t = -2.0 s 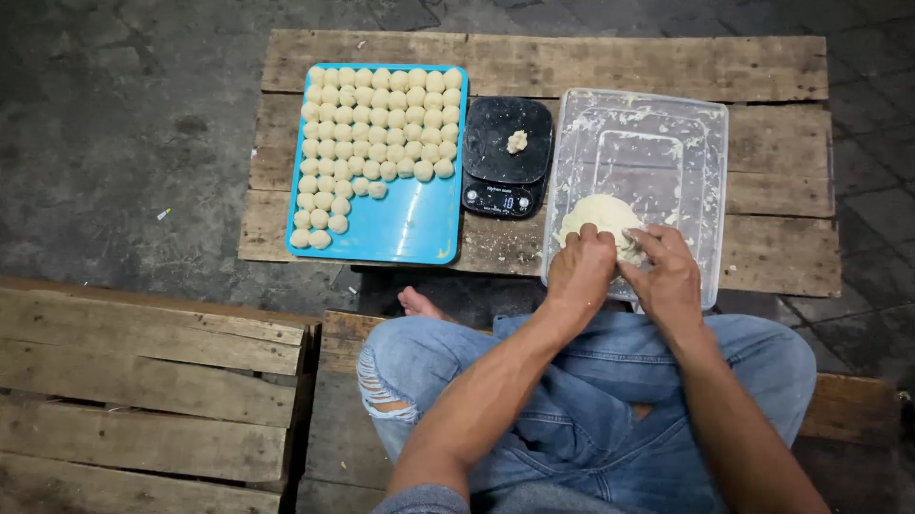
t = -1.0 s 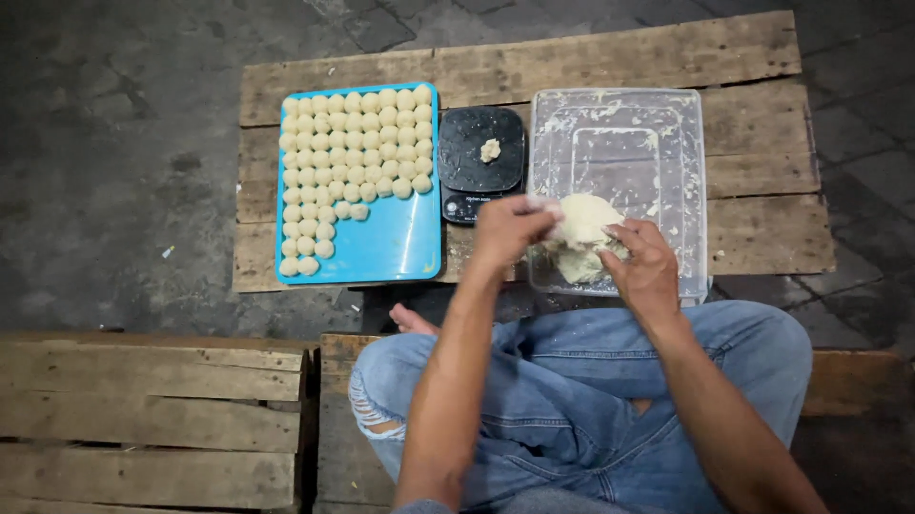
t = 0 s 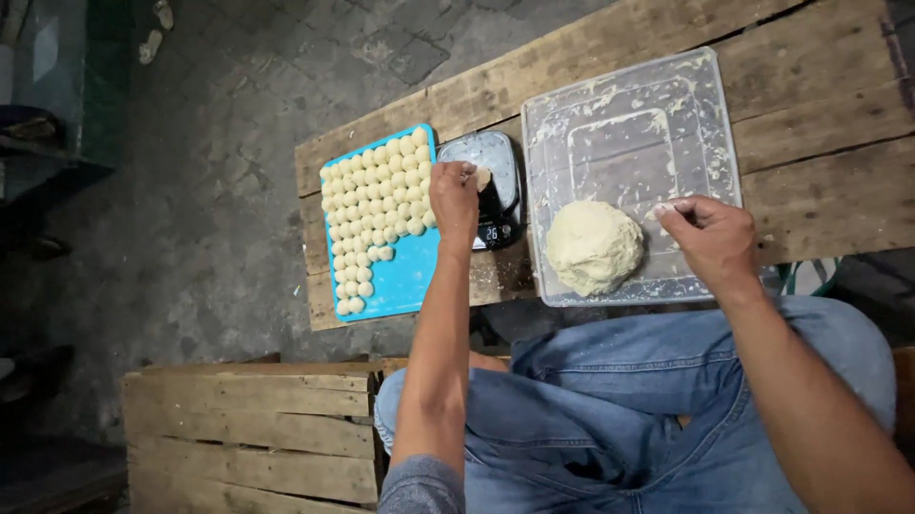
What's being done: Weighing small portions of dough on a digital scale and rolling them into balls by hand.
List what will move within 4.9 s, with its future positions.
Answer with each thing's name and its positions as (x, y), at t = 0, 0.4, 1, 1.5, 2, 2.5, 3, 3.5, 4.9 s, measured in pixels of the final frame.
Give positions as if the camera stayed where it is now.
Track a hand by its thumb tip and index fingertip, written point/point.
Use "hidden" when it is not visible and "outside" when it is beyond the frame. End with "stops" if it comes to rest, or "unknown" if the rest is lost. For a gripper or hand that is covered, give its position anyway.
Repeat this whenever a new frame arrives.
small dough ball: (482, 178) (484, 178) (470, 175) (471, 178) (434, 192) (440, 194) (458, 181) (433, 185) (433, 185)
large dough lump: (593, 247) (593, 247) (593, 247) (593, 247) (593, 247) (593, 247) (593, 247) (593, 247) (625, 237)
left hand: (472, 177)/(472, 168) (477, 182)/(454, 160) (451, 174)/(454, 160) (464, 187)/(465, 174) (434, 183)/(433, 162) (425, 196)/(430, 184) (441, 190)/(451, 169) (472, 220)/(465, 217) (563, 245)/(570, 237)
right hand: (665, 215)/(670, 210) (668, 210)/(670, 208) (662, 209)/(662, 205) (660, 213)/(662, 209) (666, 212)/(666, 210) (666, 215)/(667, 217) (661, 216)/(662, 219) (672, 213)/(674, 216) (593, 279)/(587, 248)

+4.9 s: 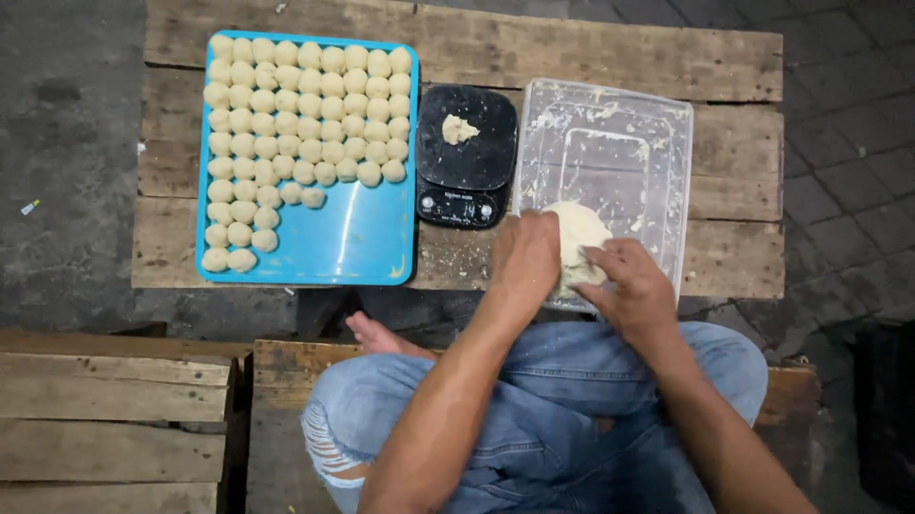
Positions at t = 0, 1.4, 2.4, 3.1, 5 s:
small dough ball: (457, 130) (462, 134) (482, 133) (488, 143) hidden
large dough lump: (576, 243) (575, 245) (581, 239) (583, 256) (591, 277)
left hand: (544, 240)/(548, 234) (573, 262)/(579, 273) (582, 268)/(584, 274) (561, 256)/(566, 268) (576, 225)/(592, 251)
right hand: (576, 282)/(583, 251) (476, 134)/(480, 124) (505, 115)/(501, 103) (495, 159)/(495, 132) (559, 275)/(566, 199)

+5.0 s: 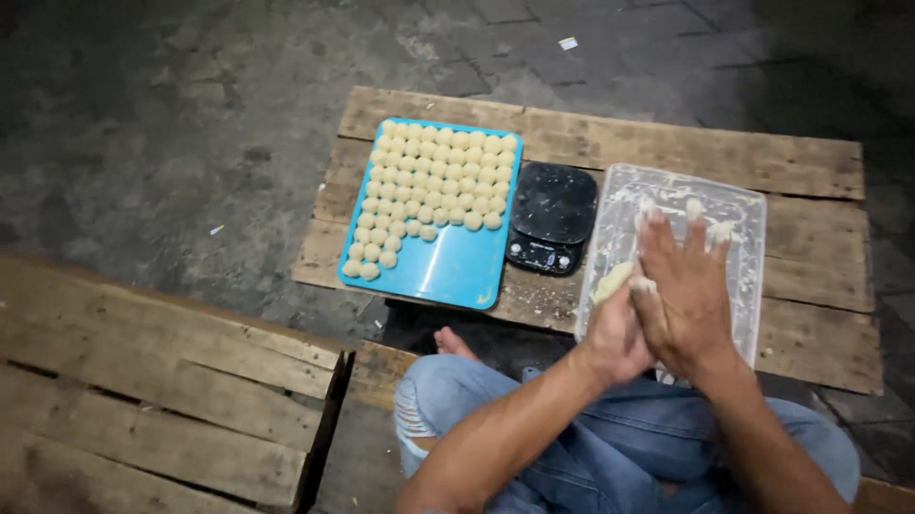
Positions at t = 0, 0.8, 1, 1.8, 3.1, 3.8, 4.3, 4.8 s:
small dough ball: hidden hidden (610, 280) hidden hidden (432, 235) stops
large dough lump: (615, 286) (615, 286) (615, 286) (615, 286) (615, 286) (615, 286) (615, 286) (645, 294)
left hand: (639, 274)/(653, 294) (635, 269)/(644, 245) (592, 233)/(632, 226) (521, 229)/(519, 219) (427, 235)/(422, 228) (410, 241)/(410, 239) (578, 304)/(584, 277) (620, 319)/(618, 306)
right hand: (624, 300)/(631, 243) (623, 287)/(634, 227) (727, 264)/(724, 224) (717, 338)/(726, 313) (710, 327)/(713, 312) (704, 326)/(707, 318) (643, 341)/(661, 310) (622, 337)/(650, 301)

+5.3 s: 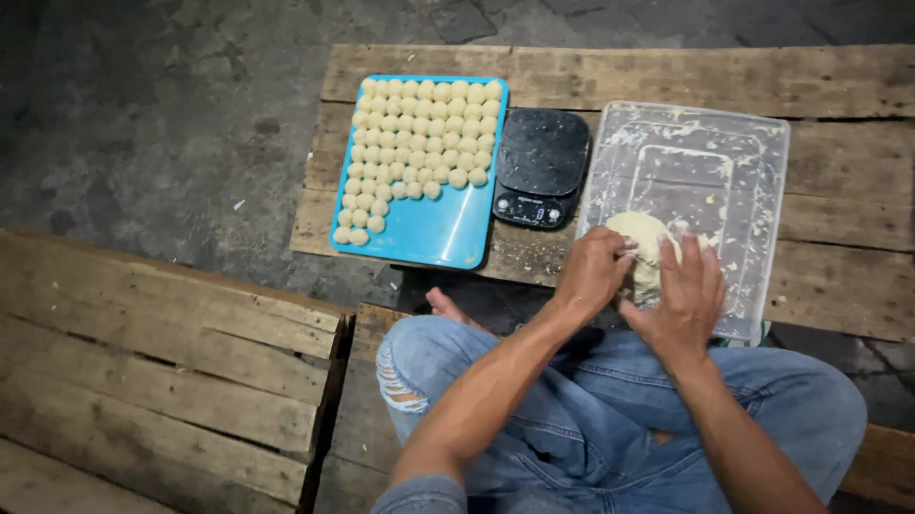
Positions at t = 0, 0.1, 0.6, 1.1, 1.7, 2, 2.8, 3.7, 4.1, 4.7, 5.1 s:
small dough ball: hidden hidden hidden hidden hidden hidden (600, 245) (647, 241) (619, 246) (598, 261) (634, 241)
left hand: (631, 261)/(630, 249) (633, 265)/(632, 250) (627, 284)/(624, 275) (603, 265)/(599, 257) (626, 284)/(620, 262) (617, 276)/(603, 261) (605, 255)/(602, 241) (656, 252)/(650, 235) (604, 208)/(625, 197) (581, 214)/(596, 196) (637, 254)/(632, 225)
right hand: (621, 282)/(660, 241) (624, 268)/(642, 237) (629, 259)/(630, 242) (629, 270)/(630, 237) (616, 283)/(634, 239) (618, 287)/(630, 237) (616, 273)/(627, 239) (664, 244)/(659, 228) (644, 255)/(647, 230) (601, 277)/(614, 250) (638, 262)/(659, 223)

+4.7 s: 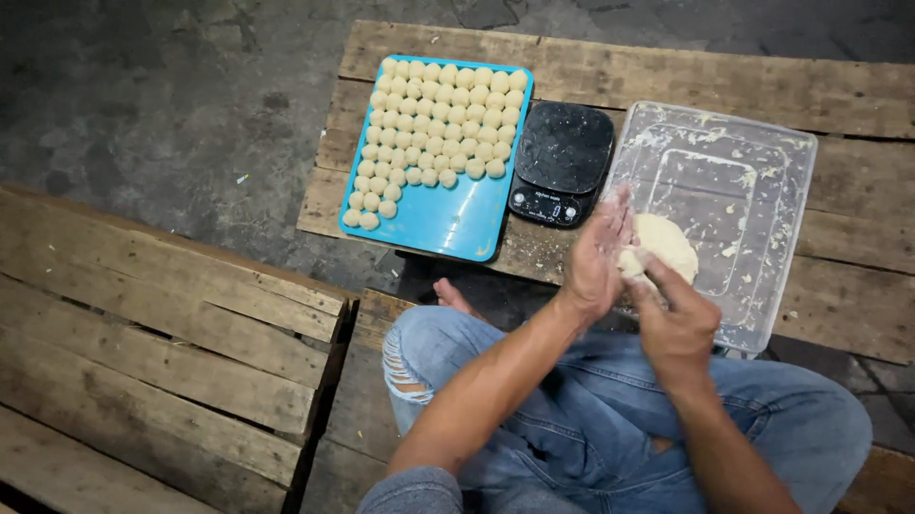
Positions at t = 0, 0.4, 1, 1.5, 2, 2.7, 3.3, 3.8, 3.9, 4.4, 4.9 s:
small dough ball: (631, 263) (669, 245) (588, 152) (580, 146) stops
left hand: (616, 214)/(631, 196) (673, 258)/(669, 229) (597, 150)/(583, 143) (582, 138)/(577, 129) (674, 298)/(675, 285) (637, 258)/(637, 251) (641, 274)/(632, 268) (576, 146)/(572, 142) (572, 143)/(565, 135) (575, 154)/(571, 149) (573, 137)/(572, 119)
right hand: (634, 280)/(651, 253) (671, 267)/(697, 228) (733, 277)/(744, 264) (731, 276)/(737, 264) (723, 270)/(731, 260) (670, 275)/(690, 253) (652, 256)/(651, 244) (681, 263)/(701, 234) (693, 259)/(712, 236) (699, 253)/(709, 239) (705, 250)/(709, 242)

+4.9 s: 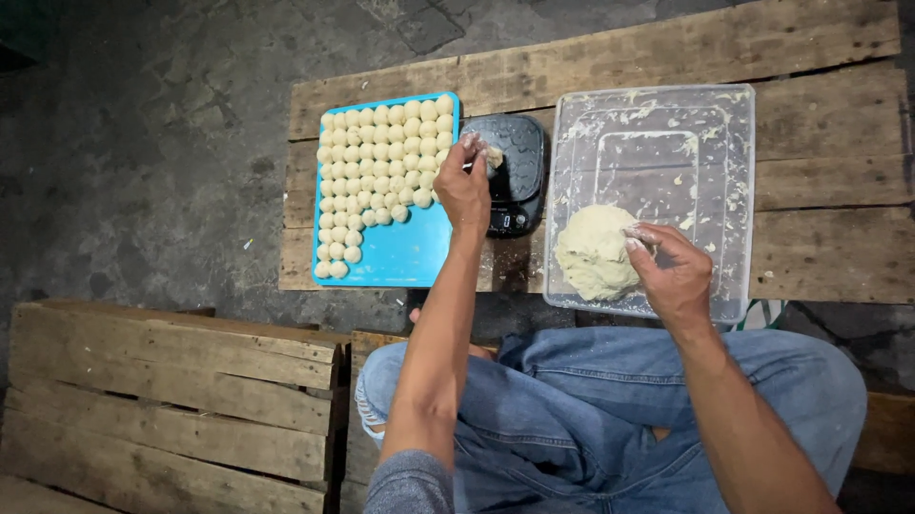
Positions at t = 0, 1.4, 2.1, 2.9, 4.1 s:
small dough ball: (492, 157) (484, 162) (484, 162) (517, 164) hidden
large dough lump: (599, 251) (577, 254) stops
left hand: (484, 156)/(478, 139) (487, 234)/(474, 232) (503, 191)/(487, 175) (524, 177)/(511, 145) (538, 224)/(577, 199)
right hand: (629, 242)/(631, 233) (674, 241)/(676, 223) (663, 245)/(669, 235) (629, 224)/(626, 195) (515, 290)/(514, 233)

